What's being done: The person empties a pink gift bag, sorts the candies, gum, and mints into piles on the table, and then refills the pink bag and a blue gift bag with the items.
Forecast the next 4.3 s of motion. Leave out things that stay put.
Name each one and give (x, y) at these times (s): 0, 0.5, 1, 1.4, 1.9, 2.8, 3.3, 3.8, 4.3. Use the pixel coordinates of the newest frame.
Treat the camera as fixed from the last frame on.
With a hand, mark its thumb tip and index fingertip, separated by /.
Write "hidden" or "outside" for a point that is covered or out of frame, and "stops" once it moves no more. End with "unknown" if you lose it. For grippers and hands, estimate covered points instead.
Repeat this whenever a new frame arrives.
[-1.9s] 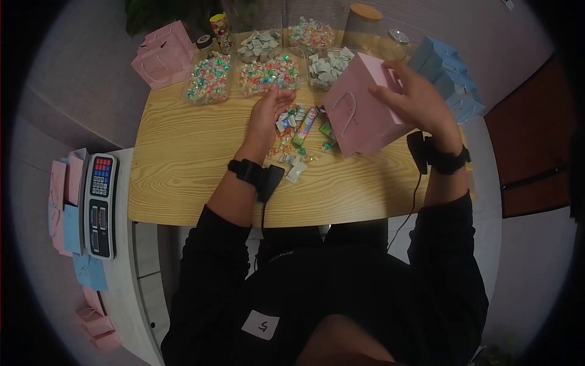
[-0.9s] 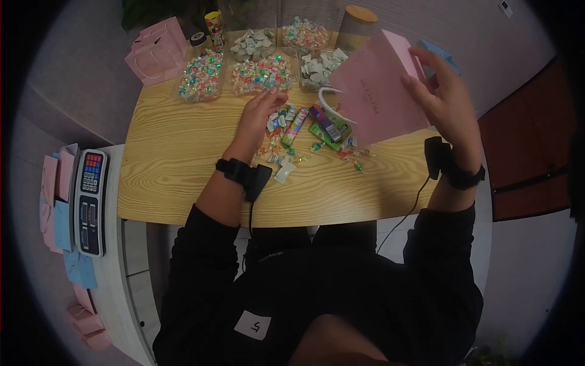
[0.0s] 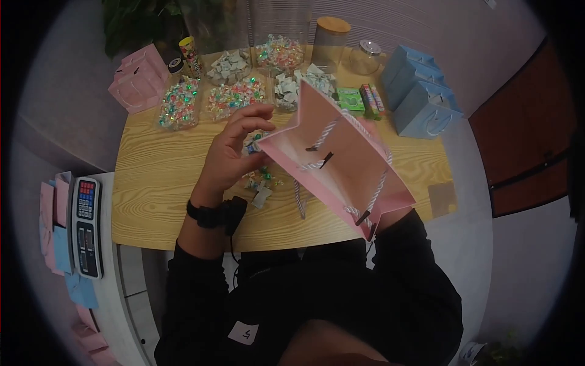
pink gift bag: (338, 160) (328, 135) (300, 152) (122, 108) (129, 109) stops
purple rainbow candy stick: (300, 145) (300, 145) (300, 145) (300, 145) (300, 145) (296, 140) (287, 114) (268, 123) (283, 128)
left hand: (271, 154)/(269, 125) (256, 163)/(247, 150) (246, 164)/(252, 136) (89, 127)/(85, 120) (108, 116)/(105, 114) (253, 117)/(254, 108) (290, 136)/(291, 126) (287, 140)/(287, 112) (285, 164)/(301, 131)
right hand: (352, 116)/(330, 117) (337, 127)/(304, 121) (324, 135)/(301, 132) (348, 114)/(317, 118) (357, 107)/(326, 111) (307, 157)/(321, 151) (309, 92)/(303, 109) (289, 134)/(279, 116) (295, 151)/(292, 123)

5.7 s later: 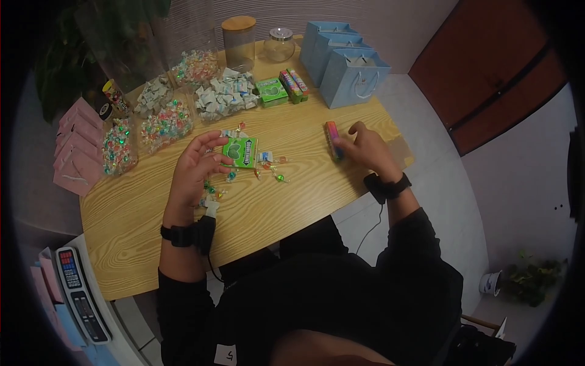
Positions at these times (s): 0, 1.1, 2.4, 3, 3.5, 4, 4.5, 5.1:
purple rainbow candy stick: (334, 140) (311, 98) (305, 89) (289, 85) stops
green Doublemint box: (240, 153) (240, 153) (240, 153) (230, 154) (269, 87) (266, 88) (267, 87) (261, 90)
left hand: (218, 156)/(220, 133) (220, 157)/(223, 137) (219, 157)/(222, 139) (191, 151)/(190, 146) (196, 150)/(194, 146) stops
right hand: (341, 140)/(353, 134) (313, 115)/(317, 117) (325, 112)/(315, 92) (246, 162)/(241, 136) (275, 88)/(288, 79) (270, 88)/(283, 81) (283, 96)/(275, 91) (277, 107)/(254, 65)

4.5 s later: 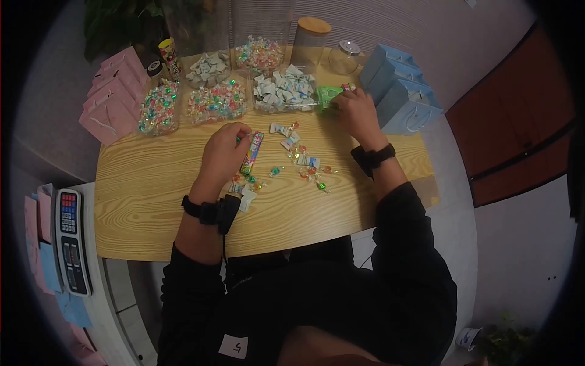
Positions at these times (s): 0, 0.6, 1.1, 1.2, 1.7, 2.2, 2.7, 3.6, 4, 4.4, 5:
pink and green candy stick: (252, 154) (252, 154) (252, 154) (252, 154) (252, 154) (251, 157) (345, 88) (357, 101) stops
left hand: (249, 138)/(246, 132) (250, 139)/(248, 134) (251, 140)/(249, 135) (251, 140)/(249, 133) (245, 136)/(243, 129) (234, 133)/(231, 130) (236, 135)/(234, 131) (235, 135)/(234, 131) (236, 135)/(234, 129) (233, 134)/(231, 129) (245, 145)/(239, 154)
right hand: (342, 108)/(336, 102) (333, 118)/(321, 71) (336, 116)/(320, 71) (338, 118)/(322, 71) (339, 116)/(322, 70) (261, 138)/(259, 136) (354, 104)/(358, 94) (370, 105)/(371, 93) (355, 82)/(344, 70) (355, 86)/(346, 74) (300, 131)/(295, 127)

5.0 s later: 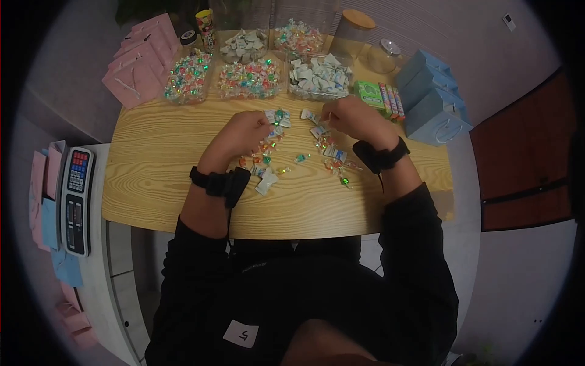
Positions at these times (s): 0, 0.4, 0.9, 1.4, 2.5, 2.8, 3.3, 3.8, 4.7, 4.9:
left hand: (274, 126)/(266, 135) (269, 118)/(267, 108) (270, 127)/(267, 115) (276, 118)/(273, 107) (290, 127)/(289, 113) (301, 113)/(294, 108) (273, 128)/(267, 122) (278, 145)/(274, 138) (270, 139)/(266, 128) (280, 136)/(279, 124)
right hand: (333, 122)/(327, 117) (333, 123)/(331, 118) (332, 135)/(335, 128) (329, 114)/(327, 108) (321, 131)/(319, 122) (307, 121)/(305, 108) (306, 127)/(296, 119) (330, 100)/(325, 92) (333, 164)/(332, 152) (337, 162)/(336, 151)

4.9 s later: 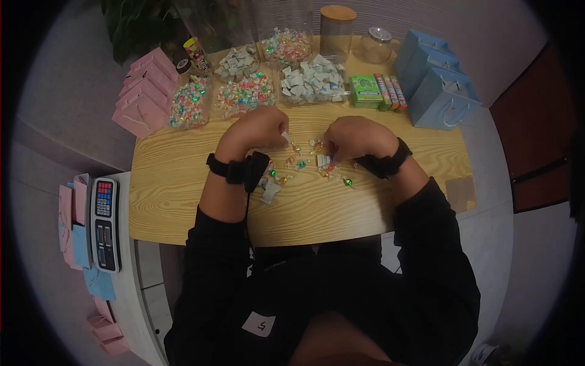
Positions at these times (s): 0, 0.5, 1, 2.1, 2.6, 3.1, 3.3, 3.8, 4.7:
left hand: (278, 146)/(275, 135) (278, 84)/(275, 76) (269, 193)/(260, 179) (302, 83)/(295, 62) (258, 128)/(264, 115) (271, 135)/(278, 127) (266, 136)/(268, 130) (230, 124)/(232, 121) (256, 161)/(257, 151)
right hand: (336, 164)/(335, 153) (332, 158)/(333, 151) (315, 133)/(318, 124) (362, 172)/(349, 142) (300, 174)/(284, 149) (342, 190)/(345, 176) (326, 183)/(327, 174) (285, 132)/(285, 127) (267, 108)/(269, 100)

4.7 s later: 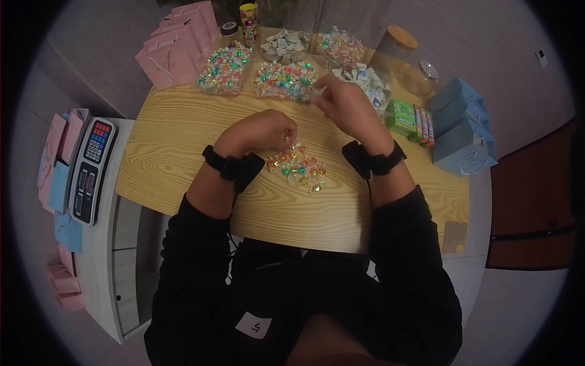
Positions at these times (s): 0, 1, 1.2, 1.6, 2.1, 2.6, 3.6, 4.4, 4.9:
left hand: (285, 151)/(288, 142) (288, 154)/(286, 148) (290, 102)/(285, 101) (279, 130)/(272, 122) (281, 144)/(279, 139) (278, 144)/(275, 134) (290, 151)/(289, 137) (288, 156)/(291, 145) (279, 82)/(275, 78)
right hand: (317, 102)/(320, 95) (322, 151)/(321, 138) (313, 162)/(315, 152) (314, 90)/(322, 79) (305, 156)/(302, 149) (316, 97)/(319, 84) (327, 121)/(326, 102) (319, 119)/(317, 108) (316, 147)/(308, 142)

